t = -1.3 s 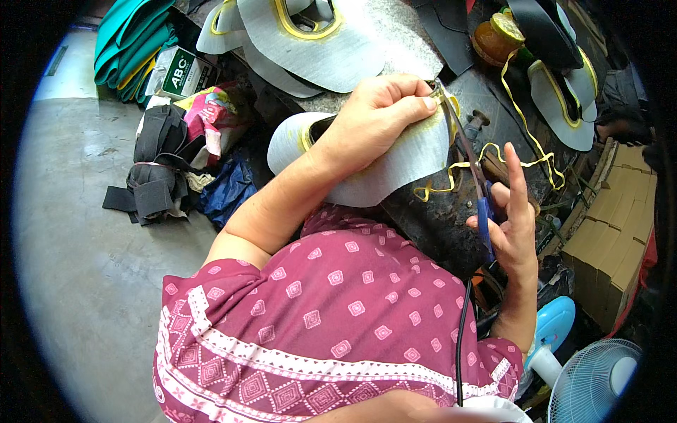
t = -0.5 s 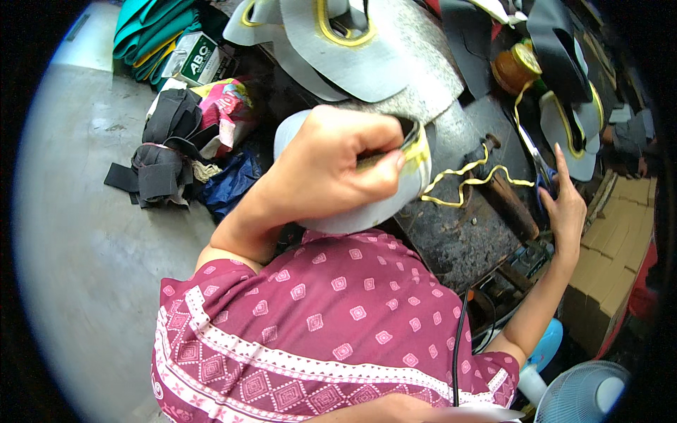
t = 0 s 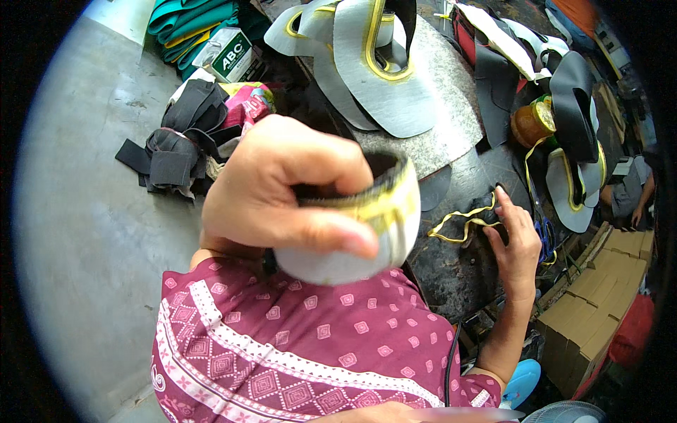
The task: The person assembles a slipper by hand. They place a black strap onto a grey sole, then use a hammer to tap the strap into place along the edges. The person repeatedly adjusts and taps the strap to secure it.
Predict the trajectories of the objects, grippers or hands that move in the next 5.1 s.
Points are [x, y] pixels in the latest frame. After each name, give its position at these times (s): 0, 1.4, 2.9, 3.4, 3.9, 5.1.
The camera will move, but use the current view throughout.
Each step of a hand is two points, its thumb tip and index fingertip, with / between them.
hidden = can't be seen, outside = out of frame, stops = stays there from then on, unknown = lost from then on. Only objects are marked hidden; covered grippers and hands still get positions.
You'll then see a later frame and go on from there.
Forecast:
grey shoe upper with yellow trim: [365, 222] [485, 25] outside stops
grey shoe upper with black lining: [386, 72] [386, 72] [473, 55] [495, 75] [504, 89] [459, 155]
grey shoe upper with yellow trim: [338, 93] [338, 93] [378, 79] [373, 66] [384, 78] [365, 72]
left hand: [357, 259]/[340, 217] [449, 36]/[444, 33] [381, 42]/outside [363, 15]/outside [381, 56]/[364, 0] [387, 138]/[407, 127]
right hand: [488, 234]/[497, 189] [453, 155]/[462, 98] [508, 78]/[520, 56] [537, 120]/[542, 94] [538, 148]/[553, 120] [535, 194]/[524, 148]

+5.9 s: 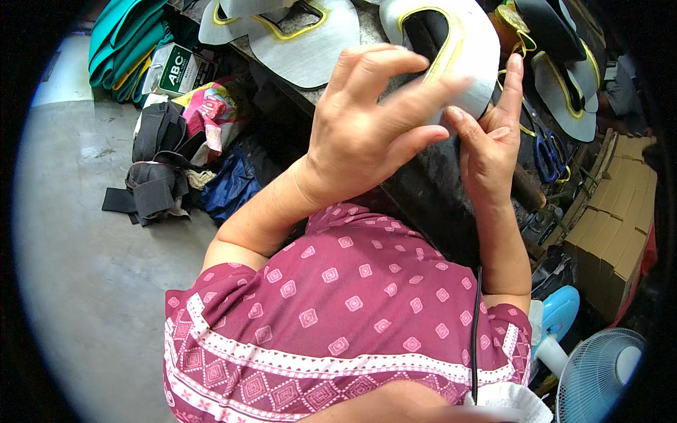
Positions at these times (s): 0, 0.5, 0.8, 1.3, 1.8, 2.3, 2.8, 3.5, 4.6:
grey shoe upper with black lining: [450, 58] [451, 57] [452, 57] [455, 59] [443, 53] [446, 60] [392, 135] [389, 142] [393, 146]
grey shoe upper with yellow trim: [301, 37] [316, 27] [343, 11] [352, 23] stops
wooden-handled hammer: [524, 188] [524, 188] [524, 188] [524, 188] [524, 188] [508, 164] [500, 152] [431, 86] [426, 79]
left hand: [439, 130]/[439, 89] [357, 56]/[335, 11] [376, 16]/outside [433, 148]/[438, 102] [435, 110]/[420, 89] [414, 82]/[412, 53] [387, 76]/[383, 67] [380, 83]/[372, 70] [385, 96]/[387, 88]
right hand: [450, 109]/[506, 57] [482, 99]/[518, 60] [484, 102]/[517, 63] [484, 95]/[515, 64] [445, 118]/[438, 89] [463, 109]/[449, 81] [508, 178]/[520, 152] [462, 111]/[450, 75] [468, 101]/[458, 67]

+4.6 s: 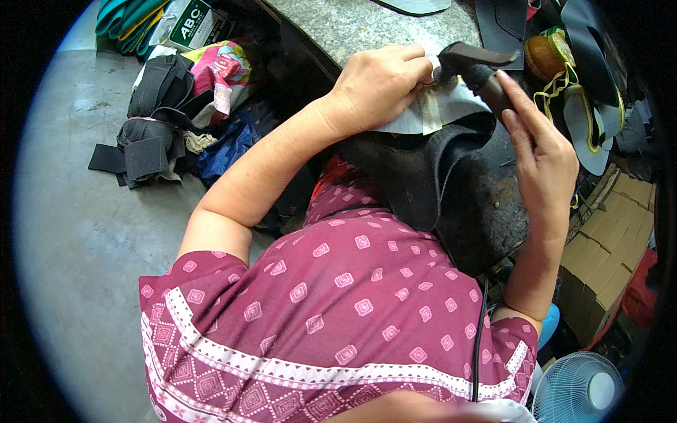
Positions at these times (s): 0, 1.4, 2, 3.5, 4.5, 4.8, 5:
wooden-handled hammer: [481, 79] [472, 95] [470, 95] [530, 70] [542, 75] [503, 74] [464, 101]
left hand: [419, 84]/[423, 77] [406, 94]/[406, 80] [406, 97]/[400, 88] [407, 89]/[411, 85] [400, 100]/[407, 94] [402, 101]/[402, 94] [404, 101]/[402, 91]
right hand: [507, 110]/[504, 75] [487, 132]/[488, 99] [493, 129]/[495, 92] [525, 114]/[542, 75] [531, 121]/[550, 81] [512, 126]/[522, 90] [479, 128]/[482, 91]

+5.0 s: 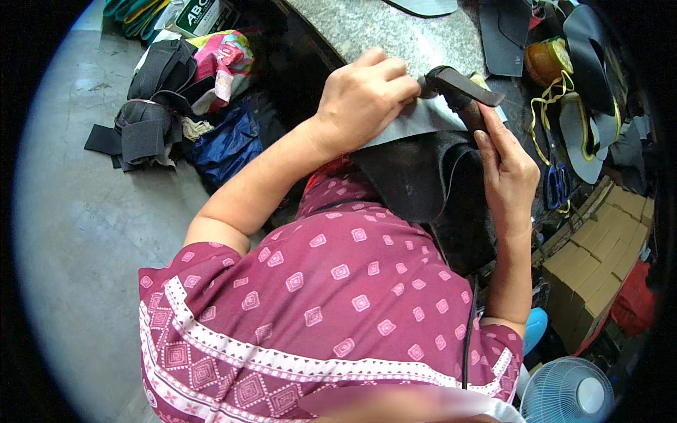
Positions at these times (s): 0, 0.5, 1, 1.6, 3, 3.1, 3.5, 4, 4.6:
grey shoe upper with black lining: [418, 135] [467, 168] [446, 124] [418, 106] [426, 105] [421, 108] [419, 110] [420, 110] [425, 110]
wooden-handled hammer: [465, 103] [554, 67] [503, 44] [485, 79] [516, 59] [468, 79] [466, 80] [473, 73] [494, 79]
left hand: [407, 99]/[406, 89] [483, 143]/[475, 122] [444, 97]/[442, 87] [421, 68]/[414, 58] [405, 82]/[407, 79] [406, 83]/[409, 80] [409, 84]/[409, 75] [405, 89]/[403, 83] [425, 91]/[418, 63]
right hand: [478, 130]/[483, 94] [525, 128]/[555, 63] [493, 99]/[511, 33] [495, 116]/[499, 75] [496, 99]/[509, 60] [479, 108]/[483, 70] [476, 115]/[481, 75] [484, 111]/[493, 69] [498, 123]/[511, 88]

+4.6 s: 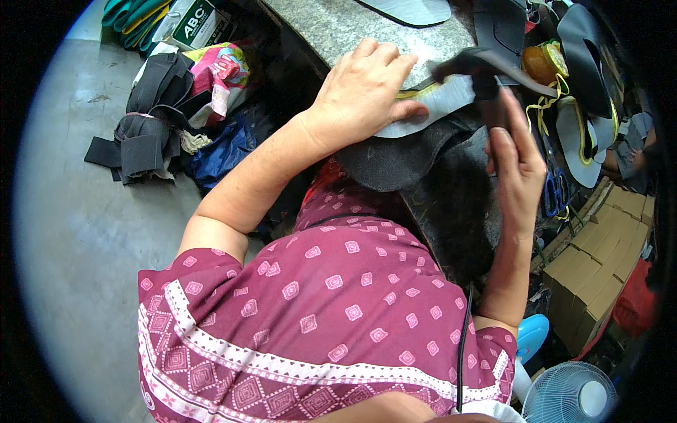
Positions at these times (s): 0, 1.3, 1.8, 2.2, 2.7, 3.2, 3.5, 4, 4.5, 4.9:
grey shoe upper with black lining: [418, 122] [406, 92] [402, 84] [395, 76] [394, 78] [391, 78] [404, 82] stops
wooden-handled hammer: [487, 87] [486, 85] [493, 81] [471, 75] [474, 86] [468, 82] [514, 77] [468, 98] [522, 87] [518, 87]
left hand: [417, 102]/[409, 74] [429, 100]/[422, 81] [414, 89]/[420, 82] [412, 92]/[416, 83] [411, 95]/[418, 89] [408, 101]/[408, 91] [404, 99]/[411, 97] [409, 102]/[409, 92] [401, 101]/[405, 98] [403, 103]/[404, 97]
right hand: [491, 132]/[504, 95] [496, 116]/[501, 82] [498, 118]/[510, 86] [477, 104]/[482, 69] [482, 120]/[490, 84] [478, 115]/[486, 81] [501, 118]/[515, 80] [478, 132]/[483, 97] [501, 125]/[515, 90] [502, 136]/[515, 98]

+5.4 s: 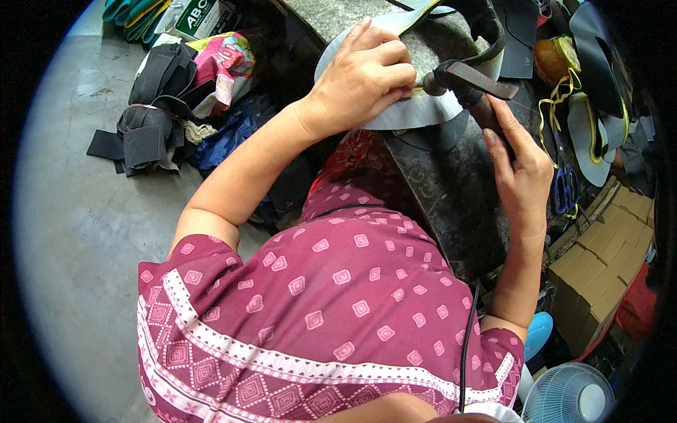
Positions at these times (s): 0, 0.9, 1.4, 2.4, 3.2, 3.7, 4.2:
grey shoe upper with black lining: [413, 74] [416, 80] [435, 77] [430, 80] [426, 77] [427, 81] [432, 80]
wooden-handled hammer: [472, 95] [465, 106] [496, 79] [490, 90] [478, 88] [478, 77] [521, 56]
left hand: [405, 94]/[406, 83] [407, 86]/[405, 76] [433, 81]/[436, 65] [429, 82]/[428, 65] [427, 81]/[428, 65] [423, 72]/[424, 58] [413, 79]/[417, 72]
right hand: [487, 133]/[491, 97] [481, 144]/[488, 108] [504, 111]/[511, 77] [502, 129]/[510, 94] [485, 124]/[494, 87] [494, 116]/[498, 79] [500, 99]/[510, 62]

